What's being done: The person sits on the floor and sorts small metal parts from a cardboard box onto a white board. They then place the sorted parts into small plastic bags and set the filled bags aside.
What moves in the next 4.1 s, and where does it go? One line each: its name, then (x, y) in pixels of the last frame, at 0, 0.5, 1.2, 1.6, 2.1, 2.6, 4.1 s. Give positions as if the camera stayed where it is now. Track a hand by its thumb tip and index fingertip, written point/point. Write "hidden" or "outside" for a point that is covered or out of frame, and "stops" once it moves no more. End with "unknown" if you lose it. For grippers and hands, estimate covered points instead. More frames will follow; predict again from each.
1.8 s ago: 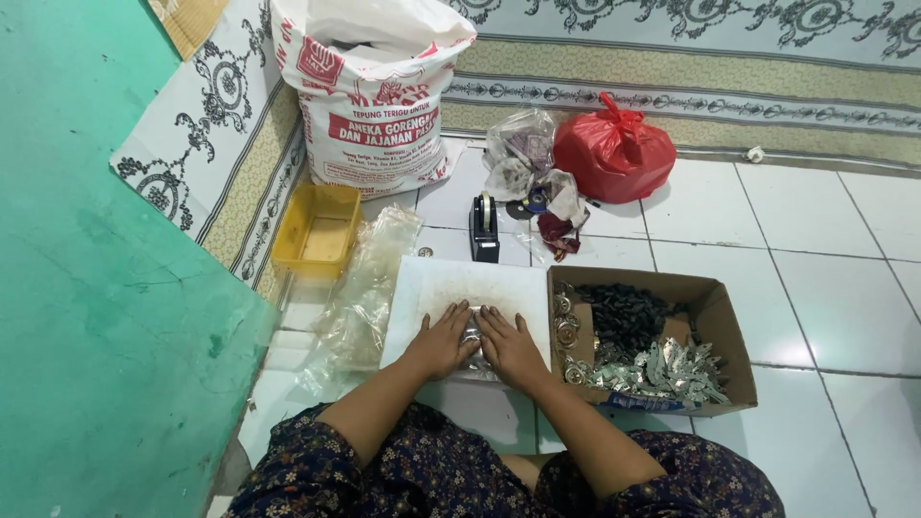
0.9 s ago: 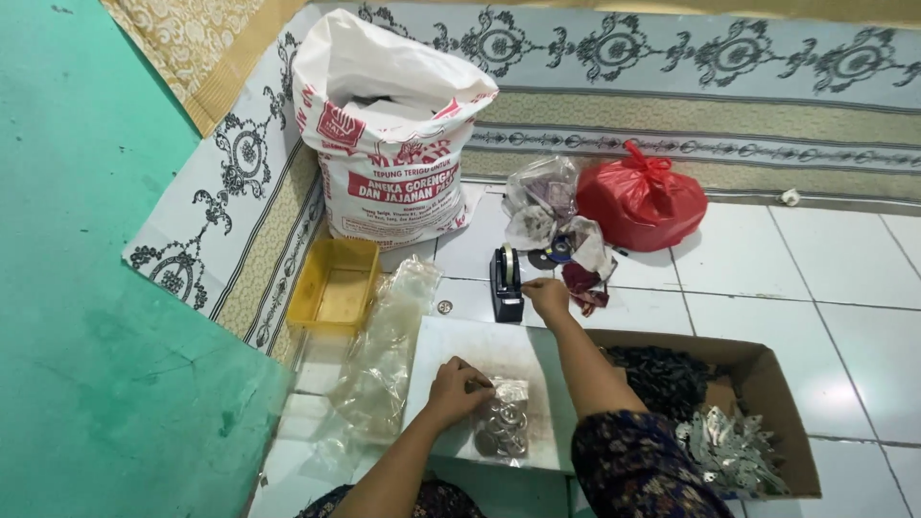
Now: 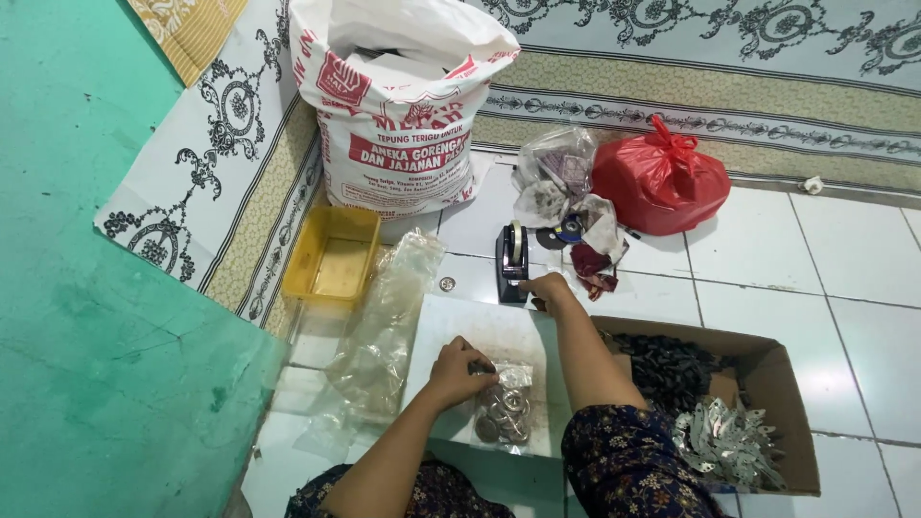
small plastic bag of metal rings: (504, 406) (506, 405) (507, 411) (505, 409) (505, 408) (515, 404) (505, 386)
left hand: (497, 379)/(490, 371) (497, 380)/(490, 371) (500, 379)/(493, 369) (500, 380)/(494, 370) (498, 384)/(493, 372) (510, 392)/(502, 352) (481, 352)/(483, 357)
right hand: (518, 285)/(533, 288) (533, 292)/(537, 296) (504, 388)/(507, 390) (507, 391)/(513, 383) (510, 396)/(542, 366) (500, 425)/(538, 394) (516, 396)/(528, 368)

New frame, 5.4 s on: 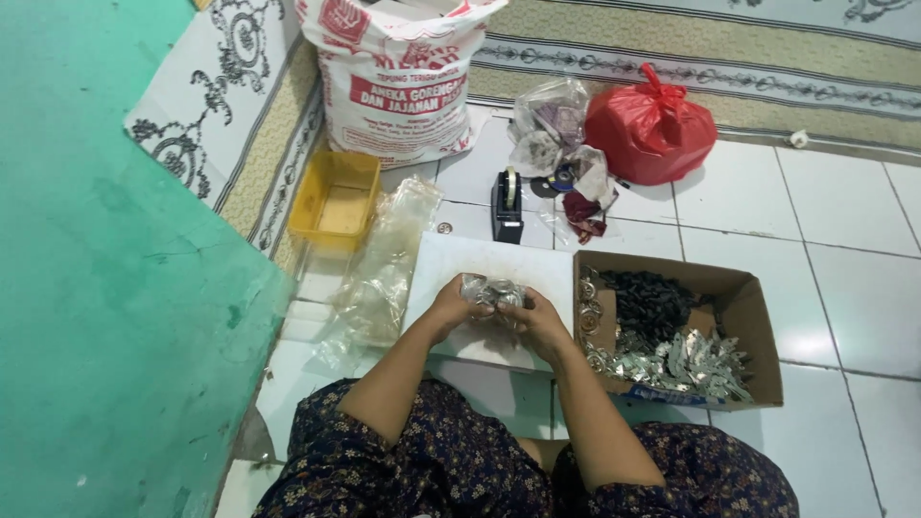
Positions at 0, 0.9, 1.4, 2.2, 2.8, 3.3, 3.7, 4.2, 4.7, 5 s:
small plastic bag of metal rings: (492, 298) (321, 275) (303, 267) (323, 265) stops
bunch of round silver metal parts: hidden hidden hidden hidden hidden hidden hidden (599, 320) (596, 311) (572, 309)
left hand: (496, 313)/(483, 282) (291, 267)/(276, 276) (295, 272)/(272, 270) (349, 271)/(343, 257) (581, 301)/(586, 288) (592, 337)/(592, 331) (600, 339)/(603, 329) (614, 321)/(613, 308) (607, 318)/(595, 294) (586, 313)/(572, 297)
right hand: (491, 309)/(500, 291) (320, 276)/(331, 264) (314, 266)/(311, 254) (367, 283)/(361, 272) (604, 307)/(603, 289) (603, 356)/(602, 348) (616, 353)/(603, 342) (611, 330)/(615, 317) (613, 318)/(621, 303) (597, 312)/(606, 303)

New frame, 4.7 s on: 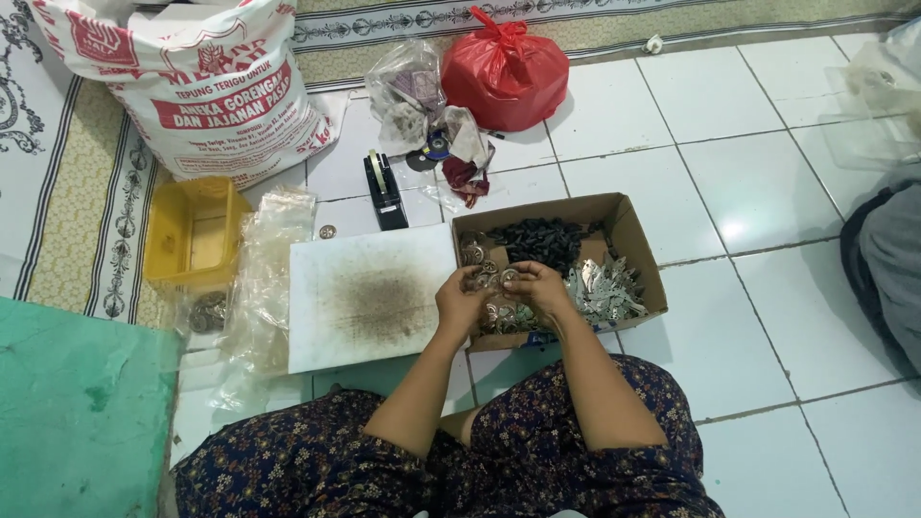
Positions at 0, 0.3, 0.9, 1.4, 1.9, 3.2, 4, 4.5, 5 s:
bunch of round silver metal parts: (497, 278) (470, 284) (385, 293) (383, 300) stops
bunch of round silver metal parts: hidden hidden hidden hidden hidden (501, 292) (476, 277) (402, 298) (396, 294)
left hand: (491, 289)/(477, 268) (467, 291)/(453, 277) (373, 297)/(360, 287) (438, 289)/(438, 277) (488, 311)/(488, 305) (488, 297)/(491, 287) (454, 276)/(448, 277) (390, 295)/(380, 295) (406, 291)/(403, 276)
right hand: (499, 285)/(507, 268) (479, 286)/(489, 273) (398, 282)/(397, 275) (493, 271)/(491, 259) (499, 315)/(503, 310) (503, 290)/(503, 285) (488, 273)/(492, 264) (412, 293)/(412, 278) (469, 271)/(464, 260)

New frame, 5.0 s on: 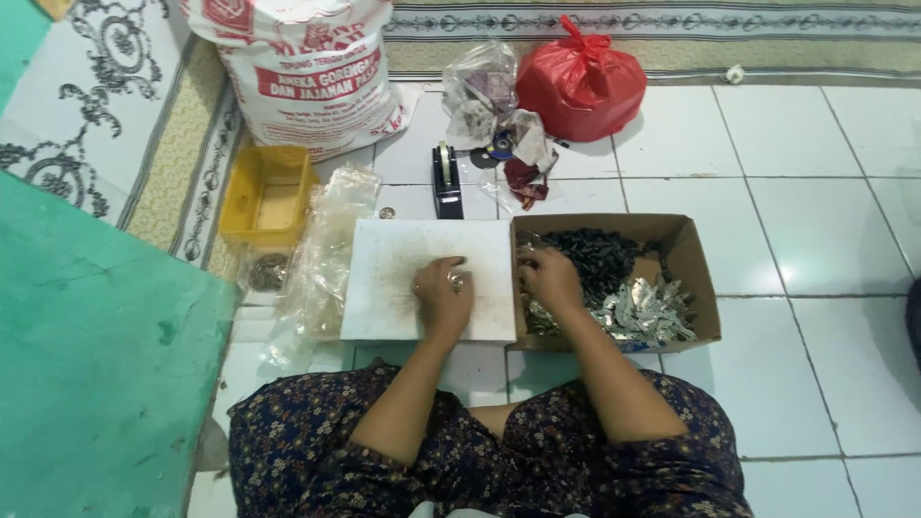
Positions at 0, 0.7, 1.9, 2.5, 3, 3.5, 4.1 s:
bunch of round silver metal parts: hidden hidden (543, 279) (523, 273) (443, 280) (439, 286) (439, 286)
left hand: (464, 277)/(464, 262) (538, 303)/(538, 304) (536, 291)/(536, 282) (521, 277)/(515, 268) (430, 277)/(413, 258) (538, 301)/(540, 298) (533, 298)/(534, 304)
right hand: (527, 269)/(522, 257) (568, 315)/(571, 308) (551, 288)/(554, 278) (530, 277)/(535, 260) (453, 273)/(460, 254) (547, 301)/(548, 295) (550, 316)/(552, 313)

